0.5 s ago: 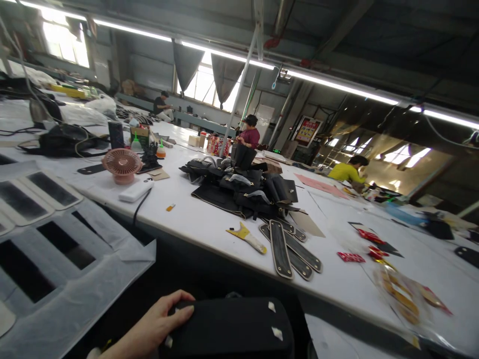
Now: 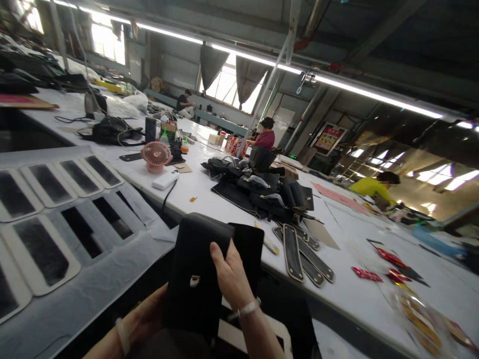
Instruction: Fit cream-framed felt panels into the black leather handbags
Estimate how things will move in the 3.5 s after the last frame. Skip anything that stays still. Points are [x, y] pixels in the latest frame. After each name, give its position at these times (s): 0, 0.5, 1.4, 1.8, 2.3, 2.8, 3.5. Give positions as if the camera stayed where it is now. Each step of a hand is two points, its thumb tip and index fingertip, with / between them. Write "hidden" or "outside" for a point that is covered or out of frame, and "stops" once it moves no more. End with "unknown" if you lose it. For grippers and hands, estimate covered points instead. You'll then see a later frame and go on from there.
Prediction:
black leather handbag: [198, 284] [170, 303] [151, 353] [161, 358] outside outside outside
left hand: [183, 279]/[198, 292] [135, 316]/[164, 306] [133, 354]/[133, 303] [145, 346]/[148, 307] [161, 339]/[163, 292] outside/[144, 323] outside/[149, 341]
right hand: [215, 242]/[213, 230] [177, 235]/[184, 230] [161, 335]/[174, 292] [183, 330]/[168, 332] [195, 311]/[185, 315] outside/[183, 336] outside

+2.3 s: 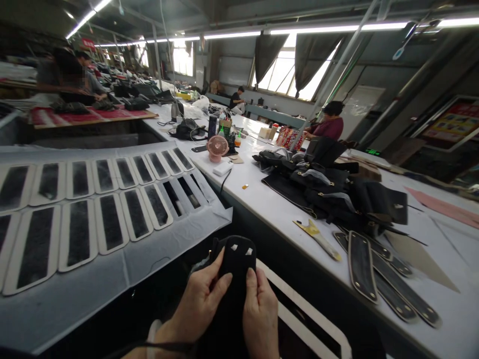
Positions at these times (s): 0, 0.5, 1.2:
black leather handbag: [232, 294] [226, 299] [228, 305]
left hand: [228, 276]/[227, 247] [217, 300]/[213, 266] [222, 315]/[216, 278]
right hand: [253, 268]/[243, 271] [234, 310]/[239, 287] [245, 306]/[231, 305]

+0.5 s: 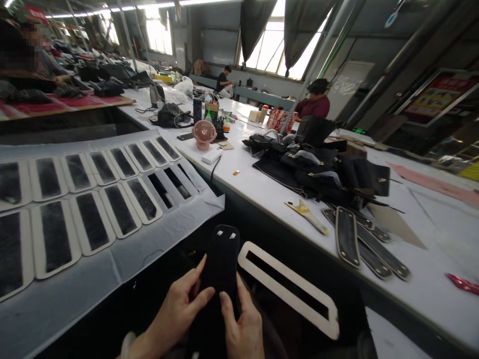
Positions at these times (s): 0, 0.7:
left hand: [210, 286]/[205, 254] [216, 300]/[209, 266]
right hand: [227, 294]/[232, 271] [237, 290]/[225, 289]

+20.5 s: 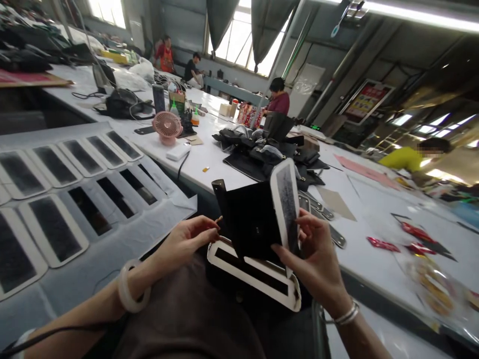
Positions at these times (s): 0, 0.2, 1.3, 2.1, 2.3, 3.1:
black leather handbag: [251, 284] [250, 283] [239, 280] [238, 278] [239, 277] [231, 273]
cream-framed felt panel: [287, 211] [288, 224] [246, 267] [241, 266] [240, 264] [233, 260]
left hand: [221, 233]/[222, 235] [219, 247]/[220, 242] [214, 258]/[214, 243] [214, 259]/[215, 242] [214, 260]/[215, 242] [211, 236]/[224, 252]
right hand: [278, 243]/[296, 224] [280, 254]/[298, 239] [269, 290]/[256, 265] [264, 294]/[250, 268] [257, 279]/[248, 265] [245, 265]/[233, 249]

